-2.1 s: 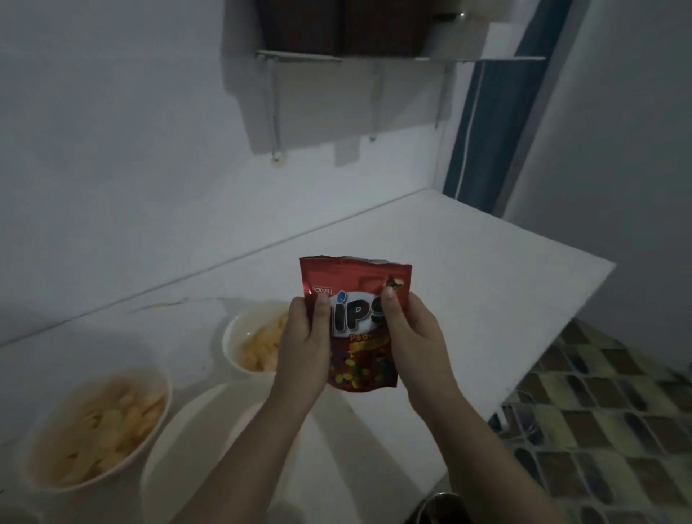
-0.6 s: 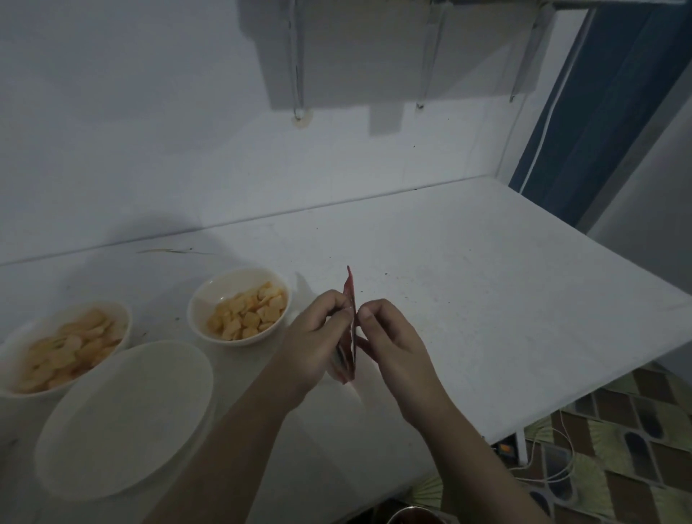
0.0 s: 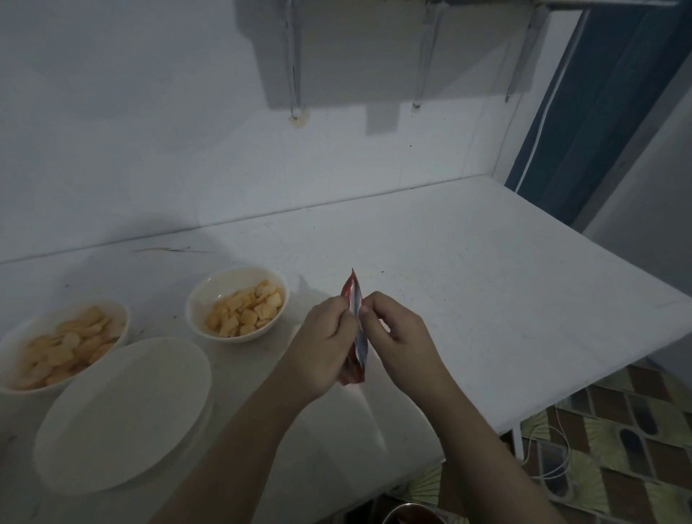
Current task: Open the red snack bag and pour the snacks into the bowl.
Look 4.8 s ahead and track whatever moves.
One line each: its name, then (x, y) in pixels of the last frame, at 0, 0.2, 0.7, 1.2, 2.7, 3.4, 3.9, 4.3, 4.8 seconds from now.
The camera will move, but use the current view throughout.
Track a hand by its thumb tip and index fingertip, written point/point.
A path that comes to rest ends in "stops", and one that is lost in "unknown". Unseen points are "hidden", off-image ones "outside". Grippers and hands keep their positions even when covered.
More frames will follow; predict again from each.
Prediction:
red Nips snack bag: (354, 327) (354, 326) (364, 323) (381, 312) (210, 287) outside outside (0, 361) (3, 360)
left hand: (349, 307)/(345, 329) (351, 310)/(348, 333) (350, 297)/(342, 315) (335, 284)/(345, 297) (177, 262)/(195, 269) outside outside outside outside
right hand: (363, 309)/(366, 331) (365, 309)/(371, 332) (385, 297)/(395, 318) (406, 286)/(411, 312) (252, 262)/(269, 300) (49, 328)/(25, 300) (43, 324)/(30, 337) (82, 343)/(87, 350) (94, 346)/(93, 355)

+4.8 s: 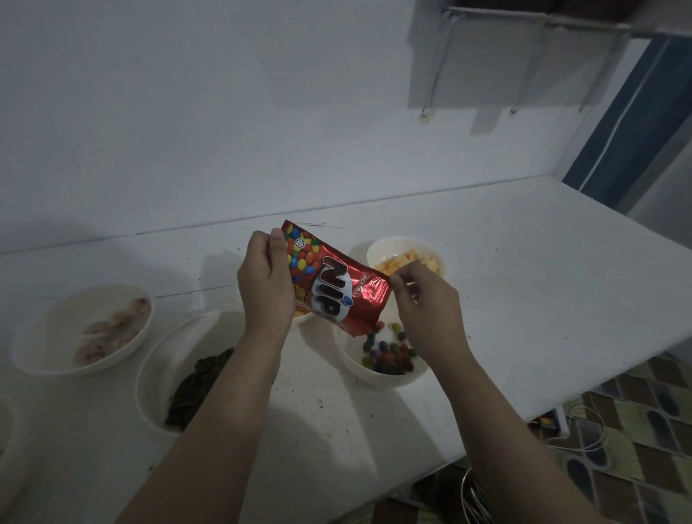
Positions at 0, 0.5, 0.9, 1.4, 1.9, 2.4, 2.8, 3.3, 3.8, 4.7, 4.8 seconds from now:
red Nips snack bag: (334, 281) (342, 279) (345, 280) (351, 289) (370, 300) (386, 293) (395, 286) (405, 276) (401, 275) outside outside
left hand: (277, 231)/(281, 243) (288, 226)/(290, 241) (297, 223)/(297, 239) (308, 228)/(310, 242) (354, 231)/(350, 254) (373, 251)/(355, 240) (381, 243)/(375, 237) (397, 277)/(392, 259) (380, 248)/(381, 240) (586, 314)/(581, 310) (625, 360)/(621, 355)
right hand: (395, 274)/(392, 281) (401, 275)/(396, 282) (406, 279)/(401, 288) (408, 295)/(402, 300) (382, 240)/(366, 242) (434, 259)/(413, 257) (439, 263)/(429, 249) (444, 238)/(437, 246) (434, 236)/(427, 244) outside outside

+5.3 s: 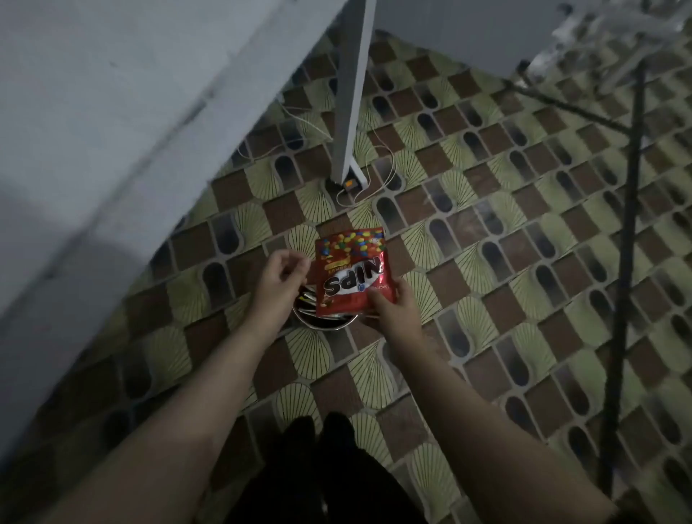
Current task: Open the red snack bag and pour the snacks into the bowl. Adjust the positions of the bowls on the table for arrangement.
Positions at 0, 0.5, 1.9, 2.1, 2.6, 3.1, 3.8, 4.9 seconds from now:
red Nips snack bag: (353, 272) (330, 288) hidden hidden hidden hidden hidden hidden
left hand: (306, 259)/(305, 257) (313, 279)/(312, 276) unknown
right hand: (369, 289)/(380, 280) (342, 293)/(342, 297) unknown

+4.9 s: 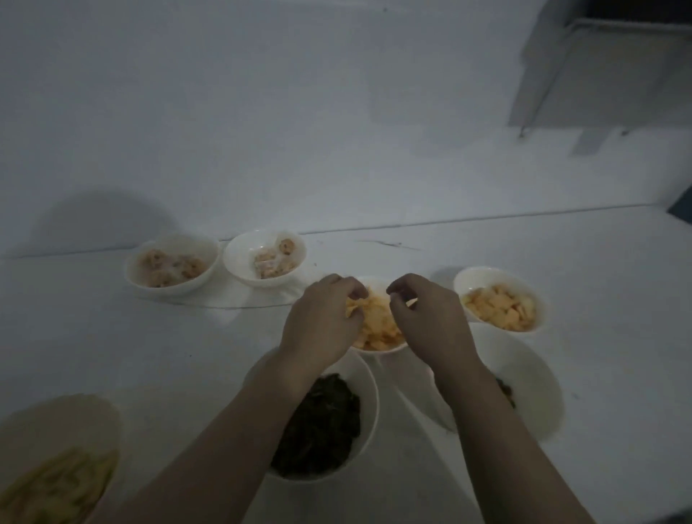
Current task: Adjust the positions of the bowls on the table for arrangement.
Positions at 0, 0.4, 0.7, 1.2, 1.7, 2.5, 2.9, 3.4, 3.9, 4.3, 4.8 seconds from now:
large white bowl for colorful candies: (508, 384) (508, 384) (508, 384) (508, 384) (508, 384) (508, 384) (508, 384) (456, 320) (433, 290) (428, 288) (428, 293)
large white bowl of dark green snacks: (317, 416) (317, 416) (317, 416) (317, 416) (317, 416) (317, 416) (317, 416) (324, 341) (329, 304) stops
small white bowl of orange crackers: (376, 319) (376, 319) (373, 314) (360, 252) (354, 245) stops
small white bowl of orange crackers: (501, 300) (501, 300) (490, 300) (444, 260) (424, 243) stops
left hand: (362, 305)/(368, 290) (440, 307)/(424, 298) (413, 322)/(409, 317) (375, 270)/(382, 267) (370, 264)/(377, 258) (410, 289)/(405, 277) (407, 391)/(389, 374) (373, 353)/(370, 337) (368, 317)/(369, 307) (368, 316)/(369, 307) (281, 387)/(268, 359)
right hand: (396, 292)/(388, 288) (481, 302)/(473, 297) (477, 312)/(468, 309) (434, 267)/(425, 267) (409, 253)/(407, 259) (434, 276)/(420, 268) (438, 375)/(420, 368) (428, 345)/(411, 311) (408, 310)/(399, 302) (404, 311)/(395, 302) (345, 350)/(329, 335)

